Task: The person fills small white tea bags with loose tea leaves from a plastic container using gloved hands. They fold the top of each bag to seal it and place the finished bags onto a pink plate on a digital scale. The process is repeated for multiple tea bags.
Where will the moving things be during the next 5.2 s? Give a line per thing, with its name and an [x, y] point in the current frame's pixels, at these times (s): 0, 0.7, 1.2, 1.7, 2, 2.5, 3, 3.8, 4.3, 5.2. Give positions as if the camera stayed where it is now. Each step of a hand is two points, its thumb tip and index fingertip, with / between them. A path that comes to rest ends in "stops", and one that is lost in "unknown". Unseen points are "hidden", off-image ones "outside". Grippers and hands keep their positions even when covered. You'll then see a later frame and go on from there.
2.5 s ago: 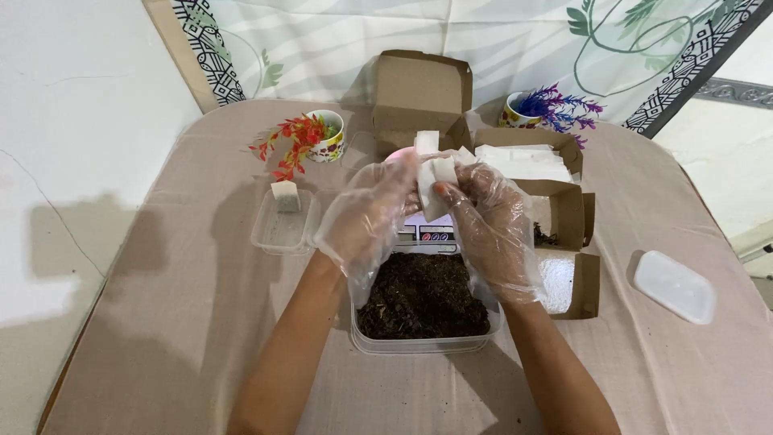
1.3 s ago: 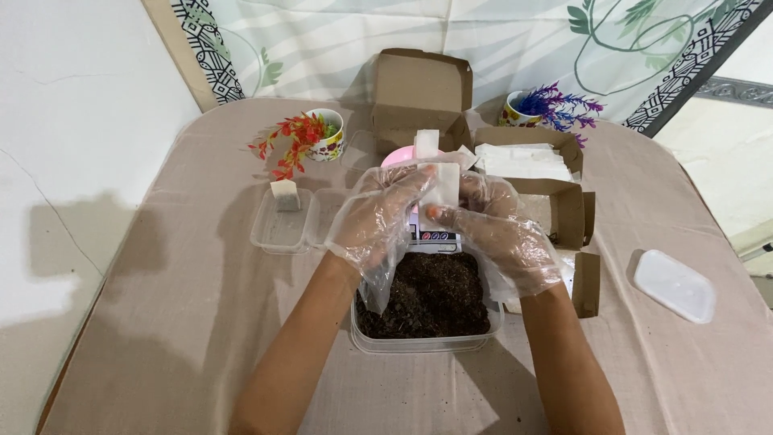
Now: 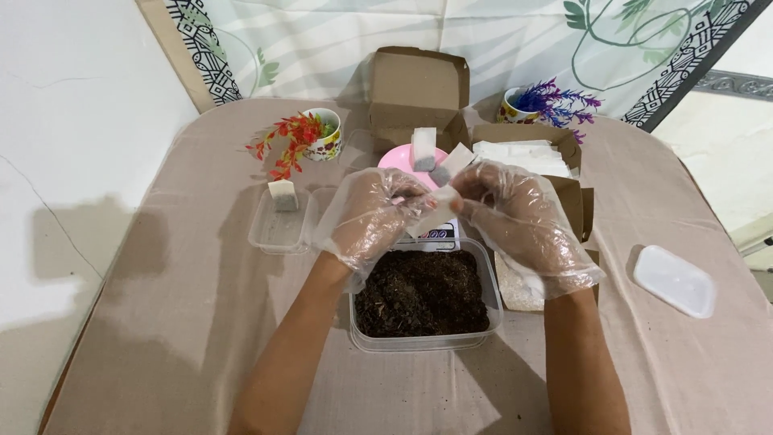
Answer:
small white tea bag: [434, 210] [440, 187] [447, 184] [445, 176] [442, 172] [439, 169] [436, 166] [434, 163] [436, 171] [448, 175]
left hand: [437, 195]/[438, 188] [445, 185]/[447, 182] [433, 193]/[443, 174] [437, 209]/[438, 175] [425, 196]/[441, 177] [425, 204]/[438, 177] [447, 202]/[445, 180] [444, 192]/[444, 181] [442, 192]/[439, 174] [447, 183]/[446, 167]
right hand: [452, 199]/[451, 196] [449, 178]/[446, 182] [453, 188]/[452, 175] [455, 185]/[455, 175] [451, 192]/[451, 177] [442, 198]/[456, 173] [428, 188]/[447, 169] [440, 195]/[449, 179] [454, 186]/[452, 176] [465, 186]/[473, 172]

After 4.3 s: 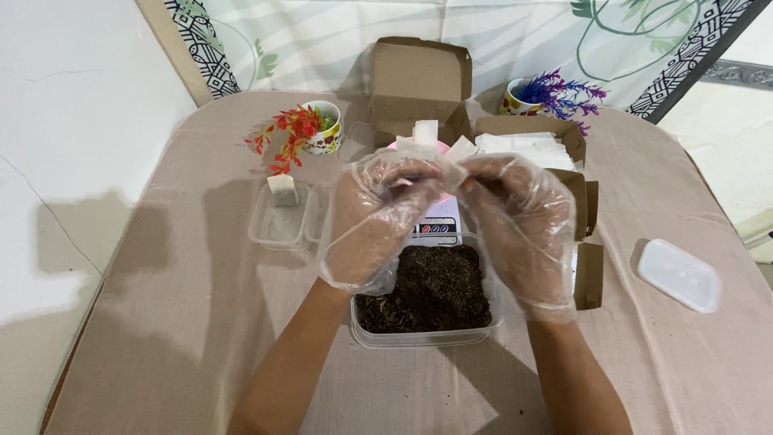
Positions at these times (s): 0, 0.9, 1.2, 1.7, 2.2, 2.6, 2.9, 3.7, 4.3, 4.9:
small white tea bag: [437, 166] [449, 169] [456, 167] [462, 162] [467, 166] [480, 170] [473, 174] [457, 171] [431, 155] [431, 155]
left hand: [443, 187]/[440, 169] [448, 178]/[447, 161] [445, 176]/[449, 155] [446, 178]/[451, 159] [451, 180]/[459, 161] [452, 182]/[470, 177] [445, 178]/[458, 153] [434, 174]/[439, 163] [412, 158]/[416, 157] [416, 157]/[415, 160]
right hand: [455, 181]/[454, 171] [467, 181]/[475, 167] [486, 171]/[496, 170] [466, 180]/[466, 158] [466, 192]/[475, 171] [473, 194]/[497, 155] [471, 192]/[482, 179] [519, 165]/[504, 156] [460, 262]/[460, 266] [430, 282]/[443, 269]

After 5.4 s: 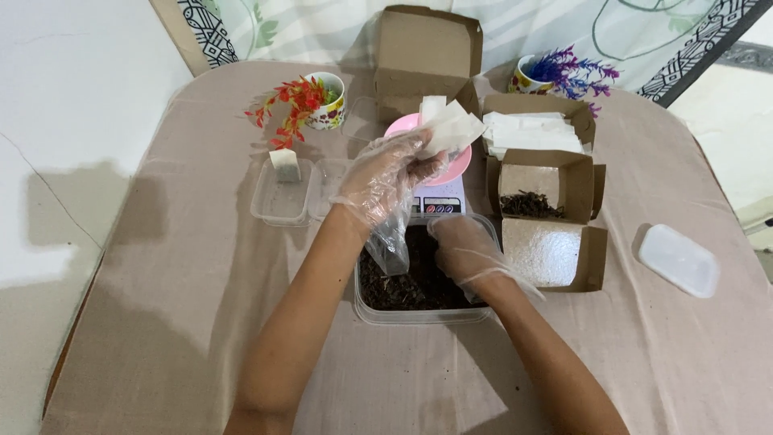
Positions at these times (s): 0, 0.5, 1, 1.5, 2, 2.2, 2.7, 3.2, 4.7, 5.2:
small white tea bag: [447, 133] [437, 144] [432, 172] [435, 207] [440, 228] [444, 231] [445, 233] [447, 238] [437, 227] [442, 234]
left hand: [433, 131]/[435, 134] [425, 145]/[430, 148] [418, 177]/[420, 178] [421, 204]/[426, 206] [430, 226]/[429, 230] [440, 227]/[436, 235] [436, 232]/[434, 229] [442, 235]/[442, 232] [428, 221]/[426, 222] [435, 223]/[433, 230]
right hand: [439, 248]/[442, 246] [456, 251]/[460, 258] [433, 262]/[437, 251] [455, 250]/[444, 244] [468, 230]/[461, 223] [469, 232]/[462, 224] [485, 220]/[468, 218] [482, 234]/[467, 222] [447, 252]/[450, 240] [471, 224]/[462, 220]

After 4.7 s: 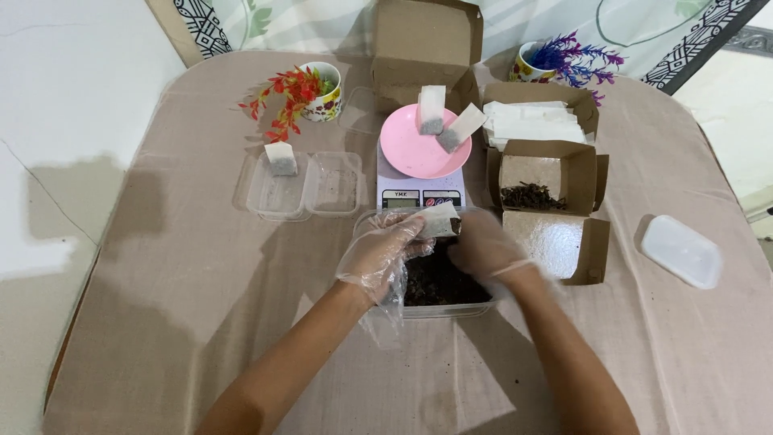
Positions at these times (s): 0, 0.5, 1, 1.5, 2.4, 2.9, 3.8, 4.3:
small white tea bag: [436, 222] [442, 230] [444, 231] [444, 231] [460, 227] [444, 213] [451, 228] [453, 227]
left hand: [427, 216]/[425, 218] [434, 219]/[432, 225] [435, 226]/[434, 227] [436, 227]/[435, 229] [442, 239]/[456, 235] [458, 233]/[447, 238] [425, 234]/[435, 237] [439, 234]/[442, 238]
right hand: [447, 247]/[449, 235] [471, 220]/[462, 215] [482, 214]/[465, 214] [498, 217]/[476, 212] [483, 226]/[481, 218] [467, 231]/[464, 232] [472, 221]/[471, 229] [459, 227]/[457, 220]

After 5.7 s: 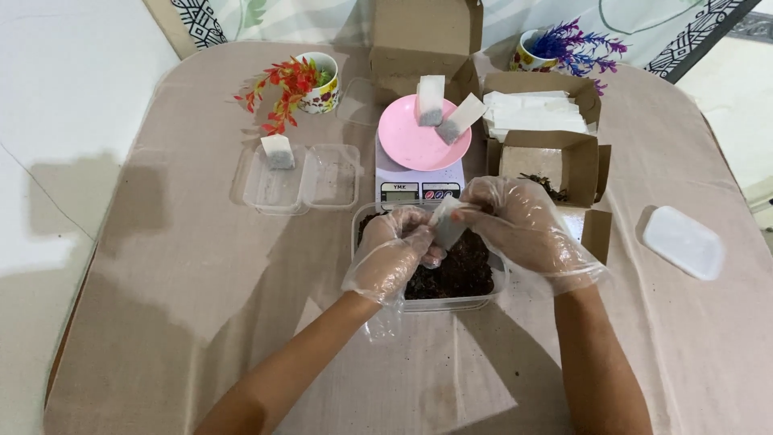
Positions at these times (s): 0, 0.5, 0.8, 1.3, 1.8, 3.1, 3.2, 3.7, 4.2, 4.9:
small white tea bag: [448, 222] [466, 225] [458, 227] [446, 215] [443, 212] [439, 216] [440, 213] [445, 213] [454, 213] [449, 219]
left hand: [430, 228]/[434, 220] [430, 231]/[431, 213] [438, 240]/[435, 232] [458, 229]/[444, 213] [434, 232]/[418, 220] [446, 220]/[429, 222] [426, 221]/[432, 215] [433, 224]/[444, 196] [450, 229]/[433, 205] [439, 217]/[440, 206]
right hand: [462, 206]/[461, 209] [474, 204]/[475, 217] [471, 206]/[467, 219] [446, 220]/[448, 216] [470, 211]/[463, 202] [450, 206]/[451, 206] [448, 213]/[448, 207] [443, 199]/[434, 190] [465, 205]/[454, 193] [458, 235]/[458, 198]

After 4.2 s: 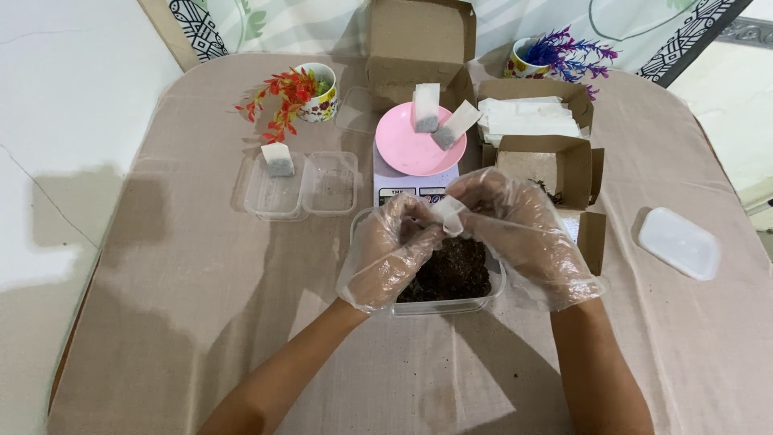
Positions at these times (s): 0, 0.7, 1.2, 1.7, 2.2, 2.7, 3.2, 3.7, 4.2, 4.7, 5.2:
small white tea bag: [448, 215] [444, 222] [445, 215] [449, 200] [444, 198] [446, 200] [452, 200] [452, 202] [502, 208] [485, 198] [494, 186]
left hand: [445, 232]/[428, 208] [434, 220]/[435, 209] [444, 234]/[444, 204] [418, 227]/[430, 215] [430, 221]/[420, 208] [429, 213]/[423, 204] [431, 213]/[434, 210] [435, 225]/[438, 218] [423, 209]/[428, 203] [421, 208]/[421, 203] [421, 202]/[426, 197]
right hand: [458, 207]/[448, 196] [451, 236]/[451, 201] [454, 202]/[456, 189] [457, 201]/[477, 173] [456, 196]/[475, 181] [461, 183]/[467, 192] [453, 187]/[458, 190] [452, 202]/[462, 174] [500, 200]/[495, 190] [484, 182]/[499, 194] [494, 189]/[514, 188]

